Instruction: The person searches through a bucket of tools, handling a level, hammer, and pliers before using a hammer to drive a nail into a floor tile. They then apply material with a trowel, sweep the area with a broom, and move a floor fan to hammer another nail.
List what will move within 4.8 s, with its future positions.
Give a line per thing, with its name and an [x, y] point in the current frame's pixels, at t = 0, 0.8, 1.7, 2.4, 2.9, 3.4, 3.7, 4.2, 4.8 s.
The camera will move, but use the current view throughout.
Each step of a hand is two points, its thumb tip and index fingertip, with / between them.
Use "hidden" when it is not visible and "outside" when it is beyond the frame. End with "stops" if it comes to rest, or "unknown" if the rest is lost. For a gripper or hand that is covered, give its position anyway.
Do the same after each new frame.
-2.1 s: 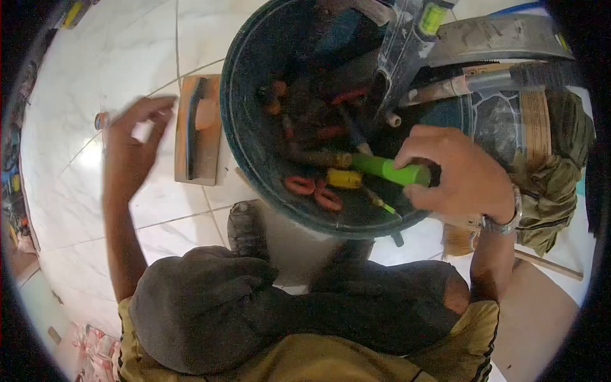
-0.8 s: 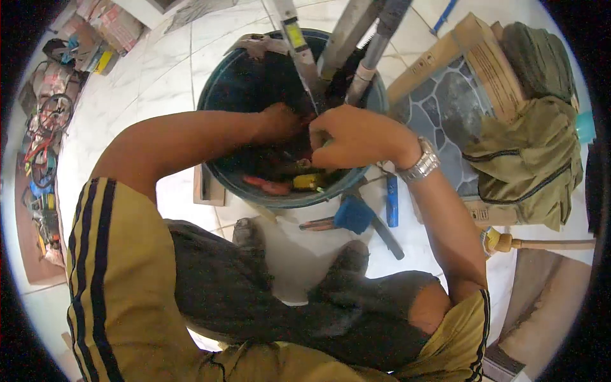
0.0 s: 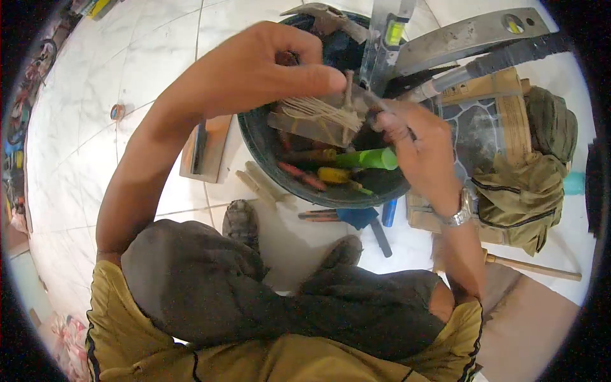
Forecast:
green rubber mallet: [361, 159] [361, 159] [327, 99] [337, 9] outside [282, 13] stops
slim silver spirit level: [388, 36] [388, 36] [388, 36] [388, 36] [388, 36] [388, 36] [388, 36] outside hidden
string-wrapped spool: [317, 117] hidden hidden hidden [262, 174] stops
steel nail: [382, 105] [421, 101] [421, 101] [411, 105] [410, 105] [408, 107] [410, 107] [413, 107] [417, 108]
left hand: [335, 83]/[300, 90] [202, 70]/[219, 56] [294, 67]/[315, 56] unknown
right hand: [384, 120]/[380, 107] [411, 114]/[417, 85] [416, 112]/[419, 86] [410, 113]/[406, 95] [408, 109]/[404, 93] [407, 112]/[404, 95] [407, 116]/[405, 103] [416, 113]/[415, 97] [411, 106]/[405, 91]

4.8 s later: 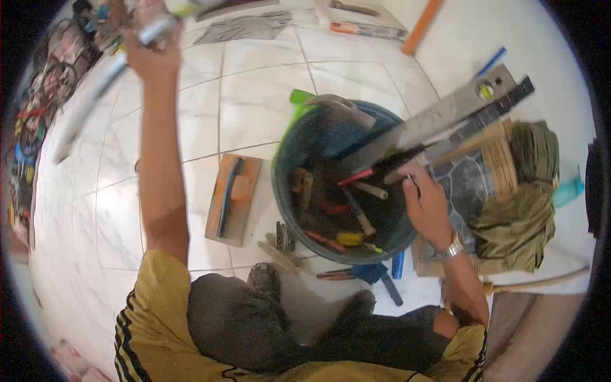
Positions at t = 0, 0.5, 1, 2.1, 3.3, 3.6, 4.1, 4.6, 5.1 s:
slim silver spirit level: [153, 32] [238, 109] [280, 110] [259, 130] stops
steel nail: [412, 180] [407, 178] [407, 176] [428, 171] [431, 169] [432, 170] [429, 170] stops
chisel with blue-banded handle: [357, 210] [357, 210] [357, 210] hidden [364, 181] [369, 167] [378, 145] [383, 156] [383, 156]
red-handled pruning saw: [387, 164] [387, 164] [387, 164] [387, 164] [406, 156] [411, 153] [397, 135] [404, 158] [404, 158]
left hand: [127, 33]/[143, 14] [213, 109]/[221, 109] [260, 103]/[268, 111] [352, 220]/[355, 219] [384, 166]/[393, 159] [381, 172]/[381, 169] [364, 161]/[364, 155] [383, 193]/[381, 181] [387, 163]/[388, 156]
right hand: [408, 180]/[403, 168] [405, 178]/[400, 169] [404, 178]/[399, 168] [430, 176]/[425, 165] [429, 174]/[426, 163] [429, 173]/[427, 164] [426, 172]/[422, 163] stops

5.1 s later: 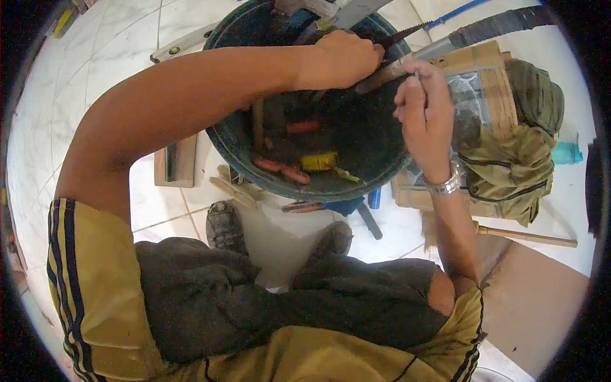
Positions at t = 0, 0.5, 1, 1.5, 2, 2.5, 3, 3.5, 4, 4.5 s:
orange-handled pliers: hidden hidden [257, 101] [271, 79] [292, 49] [326, 9] outside outside [472, 100] [431, 91]
steel nail: [417, 74] [404, 75] [408, 77] [404, 77] [410, 77] hidden hidden hidden hidden hidden
left hand: [360, 69]/[361, 62] [265, 104]/[274, 98] [337, 82]/[342, 70] [347, 122]/[340, 103] [259, 107]/[264, 101] outside unknown
right hand: [413, 80]/[407, 68] [401, 79]/[395, 67] [406, 81]/[401, 71] [403, 82]/[397, 70] [408, 82]/[404, 70] [409, 87]/[409, 74] [407, 83]/[400, 69] [459, 73]/[451, 64] [576, 131]/[567, 108] [466, 92]/[450, 76]

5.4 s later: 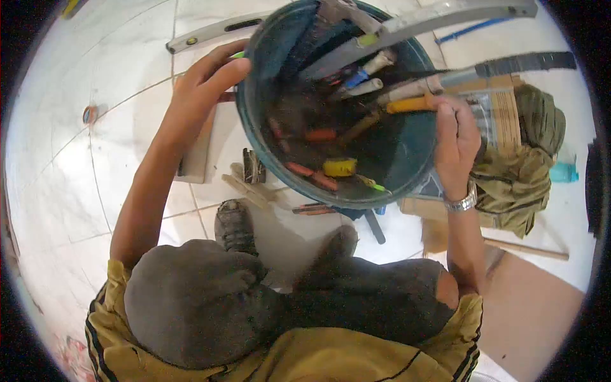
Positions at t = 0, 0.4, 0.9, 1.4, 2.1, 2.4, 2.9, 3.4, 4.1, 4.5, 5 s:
wide gray spirit level: [406, 27] [395, 42] [378, 46] [357, 18] [362, 9] [399, 14] [399, 31] [473, 53] stops
dark teal tool bucket: [342, 105] [338, 109] [332, 116] [332, 93] [338, 87] [343, 81] [343, 85] [347, 80] stops
rectangular orange float trowel: [196, 153] [196, 153] [196, 153] [196, 153] [196, 153] [196, 127] [136, 55] [414, 37] [313, 108] [332, 93] [291, 97]
orange-handled pliers: [428, 102] [423, 104] [425, 104] [432, 85] [429, 81] [428, 79] [449, 81] [456, 77] stops
steel claw hammer: [346, 11] hidden hidden hidden [360, 1] outside outside outside outside stops
chisel with blue-banded handle: [365, 73] [367, 73] [367, 72] [369, 51] stops
short white pipe: [361, 90] [365, 90] [364, 88] [362, 64] [359, 62] [371, 67] [381, 70] [394, 85] stops
tool with yellowish wooden handle: [359, 129] [360, 127] [361, 124] [363, 105] [365, 104] [367, 105] [371, 107] stops
red-handled pruning saw: [406, 76] [415, 79] [411, 75] [400, 44] [393, 47] [412, 55] hidden hidden hidden hidden hidden
left hand: [248, 61]/[248, 45] [254, 79]/[249, 45] [249, 75]/[254, 42] [254, 41]/[252, 19] [256, 51]/[257, 20] [198, 84]/[186, 69] [90, 60]/[104, 50] outside [310, 95]/[319, 104] [290, 80]/[329, 89] [304, 82]/[313, 83]
right hand: [443, 107]/[437, 102] [418, 111]/[413, 109] [424, 111]/[418, 105] [446, 95]/[428, 107] [416, 96]/[415, 96] [413, 91]/[415, 94] [412, 82]/[415, 92] [464, 80]/[441, 87] [462, 81]/[438, 89] [458, 81]/[436, 90] [450, 82]/[433, 91]

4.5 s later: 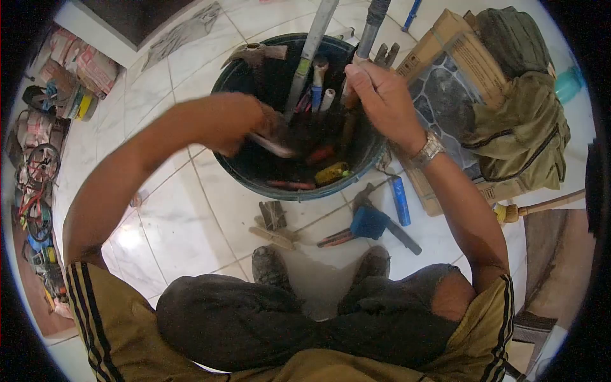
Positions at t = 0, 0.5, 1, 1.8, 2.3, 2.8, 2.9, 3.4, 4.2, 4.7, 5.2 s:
wide gray spirit level: [313, 46] [313, 46] [313, 46] [313, 46] [313, 12] [241, 40] [234, 51] [221, 59] stops
rectangular orange float trowel: [269, 141] [243, 157] [244, 144] stops
steel claw hammer: [254, 53] [254, 53] [254, 53] [238, 94] [209, 98] [209, 98] [209, 98] [209, 98] [209, 98] [209, 98] hidden
short white pipe: [327, 100] [327, 100] [327, 100] [327, 100] [327, 100] [327, 100] [327, 100] [327, 100] [316, 106] [293, 120] [278, 113]
left hand: [235, 146]/[271, 138] [249, 142]/[262, 138] [272, 104]/[283, 91] [233, 103]/[243, 83] [313, 38]/[296, 4] [240, 26]/[244, 7] [235, 49]/[243, 29] [179, 48]/[172, 36] [318, 93]/[311, 91] [303, 77]/[306, 71] [251, 121]/[257, 103]
right hand: [351, 69]/[354, 89] [346, 76]/[352, 91] [344, 74]/[352, 91] [342, 81]/[350, 91] [340, 78]/[352, 90] [339, 76]/[349, 89] [338, 78]/[349, 92] [336, 80]/[348, 95] [341, 77]/[352, 93] [338, 77]/[352, 94] [336, 80]/[348, 94]

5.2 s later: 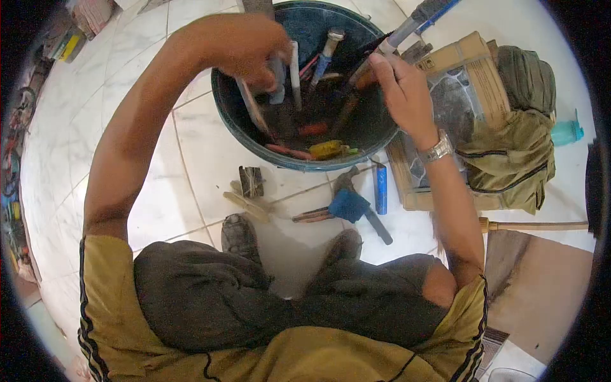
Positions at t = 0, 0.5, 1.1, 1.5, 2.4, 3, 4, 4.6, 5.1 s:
tool with yellowish wooden handle: [344, 115] [344, 115] [344, 115] [344, 115] hidden hidden [335, 10] [286, 25] [272, 27]
left hand: [268, 75]/[277, 59] [290, 31]/[296, 27] [283, 33]/[290, 29] [280, 32]/[289, 28] [280, 33]/[287, 30] [277, 27]/[286, 25] [292, 12]/outside [276, 27]/[281, 5] [284, 38]/[291, 9]
right hand: [375, 58]/[376, 76] [392, 52]/[382, 63] [387, 56]/[382, 46] [382, 59]/[378, 50] [335, 84]/[332, 80] [336, 93]/[340, 91] [289, 62]/[293, 59] [354, 40]/[356, 35] [326, 45]/[334, 32]

